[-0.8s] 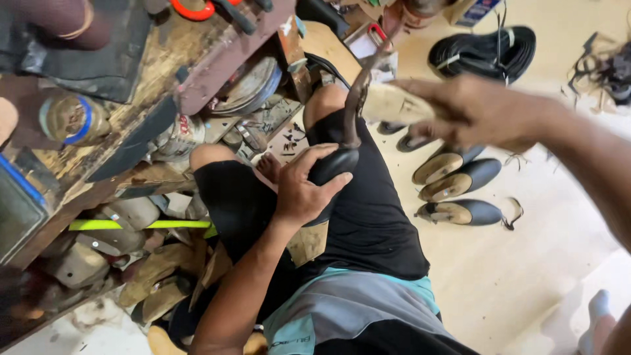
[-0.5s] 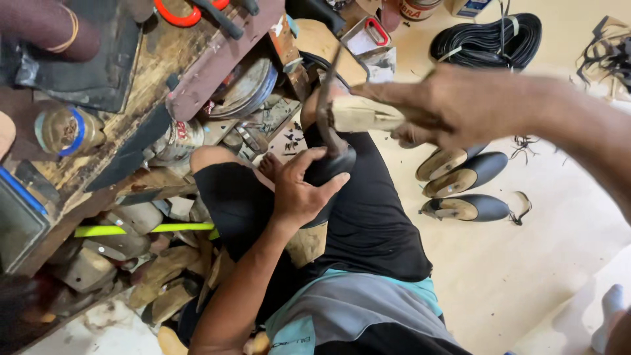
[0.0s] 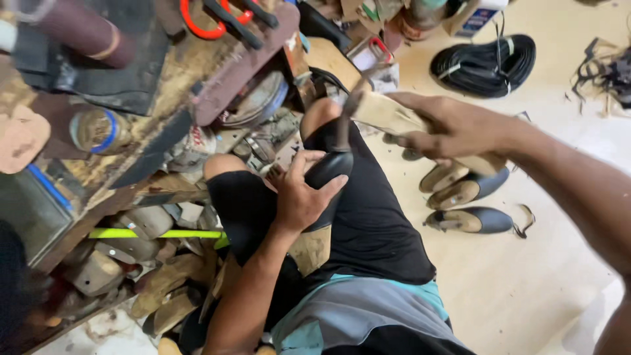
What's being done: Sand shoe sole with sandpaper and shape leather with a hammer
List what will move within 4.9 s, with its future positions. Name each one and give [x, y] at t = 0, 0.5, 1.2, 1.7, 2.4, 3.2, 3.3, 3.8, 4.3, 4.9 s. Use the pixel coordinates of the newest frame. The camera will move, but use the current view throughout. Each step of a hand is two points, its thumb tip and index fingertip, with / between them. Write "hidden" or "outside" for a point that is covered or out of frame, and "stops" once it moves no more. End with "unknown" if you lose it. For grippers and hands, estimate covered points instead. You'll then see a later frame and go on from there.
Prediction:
black leather shoe on wooden last: [320, 210] [254, 241] [234, 281] [244, 276] [257, 274] [268, 256] [271, 255] [276, 257] [282, 259] [280, 239]
cobbler's hammer with wooden handle: [399, 118] [384, 272] [375, 271] [375, 271] [375, 271] [371, 199] [349, 172] [307, 132] [266, 142] [389, 186]
left hand: [341, 174]/[322, 154] [233, 212]/[209, 188] [210, 241]/[196, 229] [220, 237]/[214, 228] [235, 233]/[220, 215] [250, 226]/[248, 200] [257, 222]/[255, 198] [267, 224]/[263, 202] [280, 228]/[276, 210] [271, 230]/[267, 197]
right hand: [404, 143]/[376, 100] [376, 266]/[391, 258] [227, 254]/[215, 223] [234, 251]/[222, 226] [242, 246]/[223, 221] [361, 209]/[361, 186] [340, 189]/[339, 160] [321, 167]/[297, 137] [305, 167]/[245, 128] [381, 200]/[381, 195]

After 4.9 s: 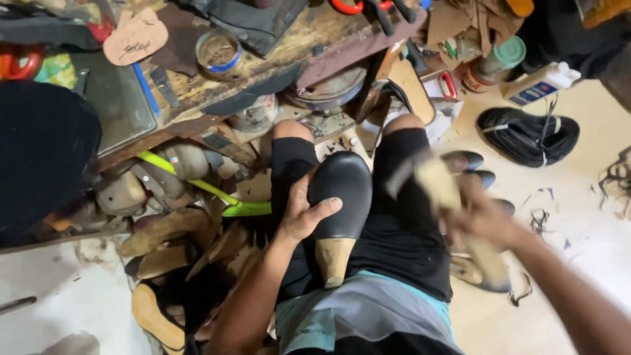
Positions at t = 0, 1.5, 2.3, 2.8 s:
black leather shoe on wooden last: [339, 214] [318, 209] [345, 186] [345, 182]
cobbler's hammer with wooden handle: [449, 202] [415, 242] [436, 283] [408, 226]
left hand: [337, 202]/[337, 173] [252, 151]/[291, 134] [326, 149]/[342, 148] [337, 144]/[340, 140]
right hand: [435, 212]/[435, 210] [349, 222]/[343, 217] [420, 290]/[426, 274] [399, 232]/[403, 224]

